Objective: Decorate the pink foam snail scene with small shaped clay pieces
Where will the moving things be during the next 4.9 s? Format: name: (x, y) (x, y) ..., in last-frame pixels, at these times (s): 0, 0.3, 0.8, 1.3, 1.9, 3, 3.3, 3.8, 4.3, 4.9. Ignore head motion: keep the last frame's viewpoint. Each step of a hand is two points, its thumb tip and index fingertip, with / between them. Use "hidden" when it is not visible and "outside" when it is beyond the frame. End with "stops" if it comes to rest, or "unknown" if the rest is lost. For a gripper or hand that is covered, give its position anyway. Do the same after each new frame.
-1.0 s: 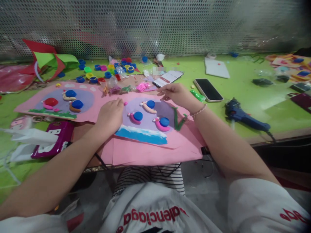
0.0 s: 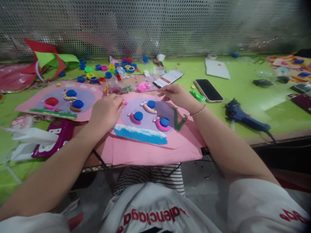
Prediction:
orange-brown clay lump: hidden hidden (125, 106) (128, 105) (129, 110) (133, 113) (132, 117) (127, 112) (117, 101) (120, 100)
left hand: (122, 105)/(123, 102) (123, 105)/(123, 104) (128, 109)/(129, 106) (134, 109)/(129, 108) (135, 109)/(131, 113) (138, 109)/(141, 107) (133, 118)/(141, 114) (132, 106)/(131, 110) (133, 101)/(129, 96) (119, 85)/(123, 95)
right hand: (163, 93)/(157, 93) (164, 93)/(158, 94) (165, 93)/(158, 95) (160, 93)/(160, 99) (161, 93)/(161, 100) (163, 95)/(156, 98) (163, 95)/(156, 99) (161, 96)/(155, 100) (161, 98)/(155, 101) (161, 97)/(156, 98)

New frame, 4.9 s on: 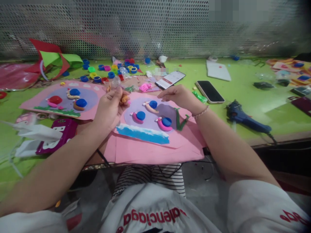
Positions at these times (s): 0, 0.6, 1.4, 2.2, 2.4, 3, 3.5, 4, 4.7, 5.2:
orange-brown clay lump: (124, 100) (126, 99) hidden (120, 97) (117, 99) (122, 96) (123, 98) (116, 96) (122, 99) (121, 100)
left hand: (123, 85)/(127, 94) (128, 92)/(128, 93) (113, 79)/(113, 100) (121, 89)/(123, 93) (120, 87)/(122, 93) (122, 85)/(123, 93) (124, 89)/(125, 92) (116, 83)/(119, 92) (124, 90)/(127, 96) (122, 85)/(125, 94)
right hand: (163, 97)/(158, 98) (162, 95)/(157, 95) (161, 92)/(159, 96) (165, 97)/(157, 100) (165, 96)/(157, 99) (164, 93)/(160, 96) (164, 90)/(161, 93) stops

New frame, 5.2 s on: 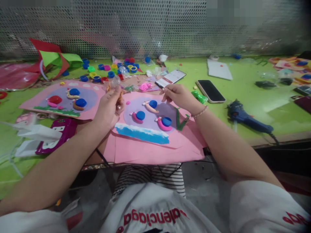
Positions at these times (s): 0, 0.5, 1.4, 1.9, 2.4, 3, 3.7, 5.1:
left hand: (122, 85)/(124, 94) (124, 95)/(123, 91) (117, 87)/(114, 100) (119, 84)/(121, 94) (120, 88)/(123, 96) (117, 85)/(121, 91) (118, 88)/(122, 92) (119, 90)/(122, 92)
right hand: (163, 89)/(161, 96) (163, 90)/(160, 97) (162, 92)/(160, 98) (162, 92)/(160, 99) (161, 90)/(163, 99) (159, 91)/(173, 102) (158, 92)/(172, 105) (157, 101)/(162, 101)

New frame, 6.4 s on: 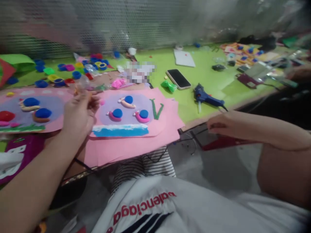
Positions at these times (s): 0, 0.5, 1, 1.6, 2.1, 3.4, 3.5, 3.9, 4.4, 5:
orange-brown clay lump: (91, 96) (95, 98) (97, 98) (100, 98) (113, 107) (94, 106) (93, 106) (90, 105) (86, 103) (87, 105)
left hand: (88, 90)/(94, 93) (103, 94)/(99, 95) (104, 94)/(102, 96) (103, 97)/(106, 94) (117, 107)/(120, 110) (97, 94)/(94, 111) (100, 97)/(95, 104) (85, 92)/(90, 94) (95, 103)/(91, 104) (95, 104)/(93, 107)
right hand: (212, 130)/(213, 136) (217, 149)/(214, 154) (215, 156)/(215, 160) (154, 90)/(145, 97) (127, 102)/(124, 95) (137, 79)/(136, 84) (134, 84)/(131, 83) (137, 87)/(138, 87) (150, 87)/(156, 93) (149, 87)/(155, 93)

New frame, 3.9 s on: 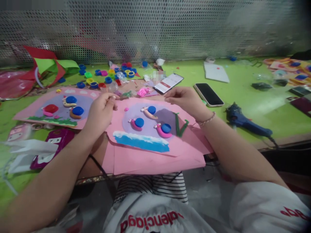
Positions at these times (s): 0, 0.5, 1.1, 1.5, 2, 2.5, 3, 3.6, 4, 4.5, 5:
orange-brown clay lump: (118, 111) (113, 108) (114, 109) (115, 110) hidden hidden hidden (142, 132) (137, 124) (132, 116) (131, 117)
pink foam snail scene with blue water: (148, 126) (148, 127) (148, 127) (148, 128) (150, 127) (154, 121) stops
left hand: (116, 99)/(119, 100) (121, 108)/(117, 109) (121, 110)/(119, 112) (122, 110)/(119, 113) (124, 112)/(120, 115) (128, 113)/(124, 118) (137, 119)/(136, 120) (156, 135)/(147, 137) (134, 118)/(139, 117) (140, 116)/(142, 112) (129, 106)/(136, 111)
right hand: (165, 99)/(165, 99) (176, 99)/(181, 106) (174, 99)/(180, 106) (176, 104)/(179, 109) (176, 102)/(179, 108) (178, 95)/(180, 100) (159, 110)/(156, 111) (153, 135)/(154, 134) (156, 118)/(154, 119) (156, 115)/(154, 111) (155, 115)/(160, 114)

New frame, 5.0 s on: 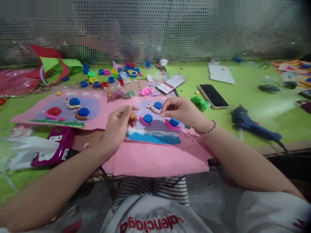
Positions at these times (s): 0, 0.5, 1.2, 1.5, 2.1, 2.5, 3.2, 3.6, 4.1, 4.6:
orange-brown clay lump: (133, 116) (131, 117) (130, 117) (128, 116) (126, 114) (133, 120) (145, 129) (141, 124) (140, 123) hidden
left hand: (131, 105)/(138, 111) (140, 117)/(140, 109) (132, 102)/(135, 116) (136, 107)/(135, 113) (126, 101)/(134, 109) (124, 100)/(121, 118) (153, 130)/(153, 129) (150, 128)/(145, 131) (147, 126)/(145, 128) (113, 110)/(120, 102)
right hand: (158, 116)/(162, 114) (158, 115)/(162, 114) (163, 103)/(162, 109) (160, 112)/(165, 110) (163, 106)/(164, 105) (164, 99)/(167, 107) (159, 124)/(155, 124) (157, 131)/(147, 128) (156, 139)/(140, 124) (195, 101)/(196, 96)

